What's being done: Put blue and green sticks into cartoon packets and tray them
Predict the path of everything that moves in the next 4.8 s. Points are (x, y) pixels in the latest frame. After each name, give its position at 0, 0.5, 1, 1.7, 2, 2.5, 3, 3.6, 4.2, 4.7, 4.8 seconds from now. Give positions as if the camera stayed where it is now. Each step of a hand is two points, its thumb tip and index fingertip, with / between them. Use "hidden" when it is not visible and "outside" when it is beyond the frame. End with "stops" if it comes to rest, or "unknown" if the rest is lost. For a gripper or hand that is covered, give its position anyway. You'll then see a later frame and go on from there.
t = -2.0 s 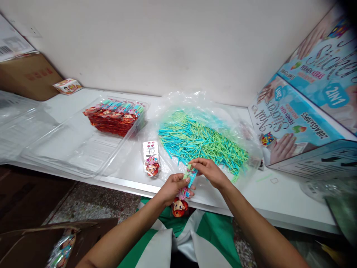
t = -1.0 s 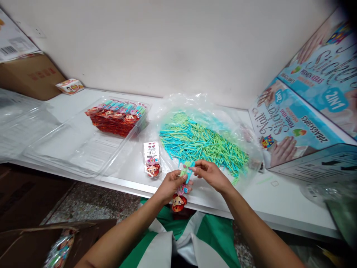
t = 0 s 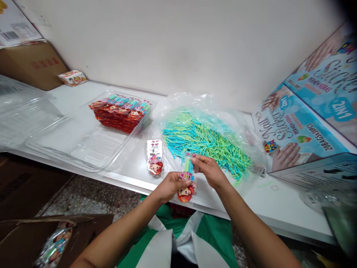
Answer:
cartoon packet: (187, 180) (187, 180) (187, 179) (186, 178) (188, 178) (187, 179) (185, 176) (180, 176) (100, 103) (112, 98) (112, 100)
bunch of blue and green sticks: (189, 166) (189, 167) (191, 165) (192, 165) (192, 165) (190, 164) (188, 161) (183, 162) (102, 93) (116, 92) (113, 95)
left hand: (191, 182)/(195, 182) (190, 187)/(192, 190) (189, 182)/(192, 189) (190, 181)/(191, 188) (191, 182)/(188, 188) (189, 180)/(188, 190) (188, 175)/(191, 178) (184, 171)/(185, 171) (106, 102)/(99, 101) (114, 97)/(106, 92) (117, 100)/(109, 95)
right hand: (194, 159)/(191, 162) (193, 157)/(188, 158) (197, 157)/(191, 157) (196, 157)/(191, 158) (195, 156)/(191, 155) (193, 155)/(189, 156) (191, 152)/(188, 154) (184, 151)/(183, 152) (185, 147)/(182, 149) stops

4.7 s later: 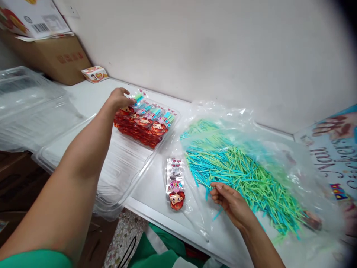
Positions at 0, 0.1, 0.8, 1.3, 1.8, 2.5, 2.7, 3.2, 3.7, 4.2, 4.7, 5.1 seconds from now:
cartoon packet: (133, 104) (132, 106) (124, 112) (124, 112) (124, 112) (124, 112) (124, 112) hidden hidden hidden hidden hidden
cartoon packet: (176, 184) (176, 184) (176, 183) (176, 184) (184, 208) (215, 257) (210, 256) outside outside outside outside (212, 266)
bunch of blue and green sticks: hidden hidden hidden hidden hidden hidden hidden hidden hidden (243, 171) (252, 192) (248, 210)
left hand: (136, 104)/(127, 97) (138, 108)/(130, 100) (112, 118)/(116, 116) (164, 200)/(167, 195) (192, 193)/(187, 180) (225, 232)/(220, 226) (220, 229)/(214, 226) (219, 250)/(214, 244) (220, 250)/(216, 245) (223, 239)/(217, 232) (220, 225)/(212, 221) (219, 226)/(212, 220)
right hand: (219, 186)/(212, 185) (218, 185)/(212, 185) (180, 179)/(186, 182) (189, 177)/(189, 180) (194, 194)/(190, 201) (219, 236)/(218, 244) (221, 218)/(216, 227) (215, 166)/(217, 161) (225, 166)/(227, 165) (239, 168)/(242, 174) (256, 187)/(245, 186) (246, 215)/(240, 201)

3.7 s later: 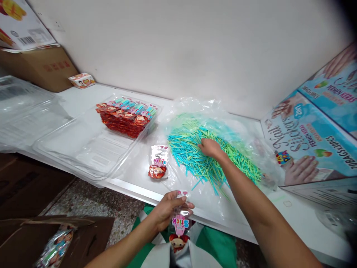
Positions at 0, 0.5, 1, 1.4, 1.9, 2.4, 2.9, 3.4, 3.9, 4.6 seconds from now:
cartoon packet: (180, 224) (184, 219) (183, 209) (183, 208) (183, 208) (182, 209) (185, 210) (187, 212) (191, 224) (189, 204)
bunch of blue and green sticks: hidden (213, 147) (216, 160) (215, 175) (225, 189) (228, 188) (221, 187) (221, 188) (221, 188) (208, 185)
left hand: (187, 197)/(187, 198) (191, 190)/(188, 190) (188, 181)/(184, 181) (187, 182)/(184, 181) (187, 182)/(184, 181) (187, 183)/(184, 180) (190, 183)/(186, 181) (191, 185)/(187, 183) (198, 195)/(196, 193) (201, 194)/(199, 193)
right hand: (199, 146)/(202, 146) (208, 145)/(212, 150) (218, 154)/(212, 157) (213, 178)/(211, 171) (222, 187)/(224, 188) (227, 181)/(223, 185) (220, 187)/(217, 185) (218, 187)/(216, 187) (219, 187)/(215, 187) (210, 192)/(203, 179)

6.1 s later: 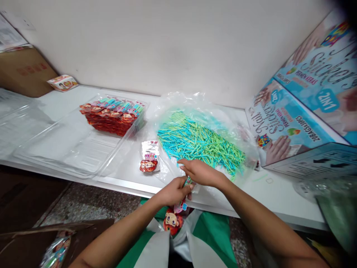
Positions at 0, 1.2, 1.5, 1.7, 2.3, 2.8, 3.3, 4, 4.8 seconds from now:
cartoon packet: (177, 208) (176, 202) (176, 203) (176, 202) (176, 202) (176, 203) (174, 197) (176, 194) (175, 191)
bunch of blue and green sticks: (187, 182) (185, 172) (186, 172) (185, 172) (186, 171) (187, 173) (182, 168) (180, 173) (178, 175)
left hand: (195, 185)/(193, 189) (188, 175)/(190, 180) (188, 174)/(191, 180) (188, 174)/(191, 180) (189, 175)/(191, 181) (189, 176)/(192, 181) (185, 171)/(186, 175) (185, 188)/(186, 181) (184, 186)/(185, 177)
right hand: (181, 168)/(177, 164) (189, 168)/(188, 169) (190, 168)/(188, 165) (188, 168)/(186, 166) (189, 168)/(188, 165) (189, 168)/(187, 163) (187, 169)/(186, 167) (185, 170)/(180, 156) (186, 168)/(179, 158)

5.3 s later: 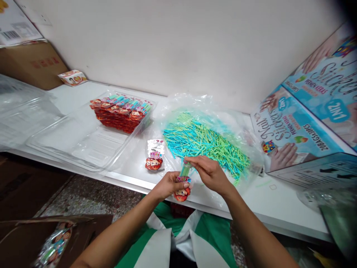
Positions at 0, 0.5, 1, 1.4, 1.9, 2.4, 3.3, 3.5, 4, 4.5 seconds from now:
cartoon packet: (183, 184) (185, 178) (185, 179) (185, 178) (182, 172) (168, 160) (110, 108) (102, 101) stops
bunch of blue and green sticks: (185, 170) (189, 165) (188, 166) (188, 166) (186, 160) (173, 145) hidden hidden hidden hidden
left hand: (189, 185)/(190, 184) (189, 185)/(191, 183) (189, 182)/(191, 186) (189, 182)/(191, 185) (185, 176)/(188, 174) (170, 161)/(176, 162) unknown
right hand: (194, 165)/(184, 160) (197, 155)/(194, 156) (193, 156)/(191, 156) (192, 158)/(188, 156) (189, 151)/(185, 150) (178, 135)/(174, 134) (197, 144)/(194, 143) (199, 146)/(196, 145) (177, 152)/(176, 156) (180, 161)/(178, 166)

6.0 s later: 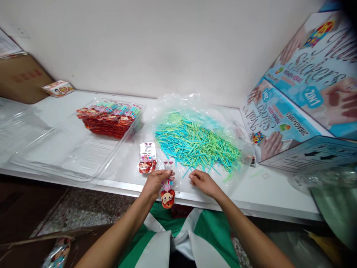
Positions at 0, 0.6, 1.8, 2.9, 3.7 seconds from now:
cartoon packet: (167, 186) (178, 198) (172, 188) (174, 190) (175, 191)
bunch of blue and green sticks: hidden hidden (206, 164) (201, 171) (197, 173)
left hand: (172, 171)/(173, 173) (186, 181)/(188, 182) (179, 174)/(177, 175) (182, 176)/(180, 176) (183, 177)/(182, 176)
right hand: (190, 176)/(190, 179) (185, 174)/(185, 178) (204, 152)/(203, 158) (199, 171)/(197, 170) (194, 173)/(193, 169)

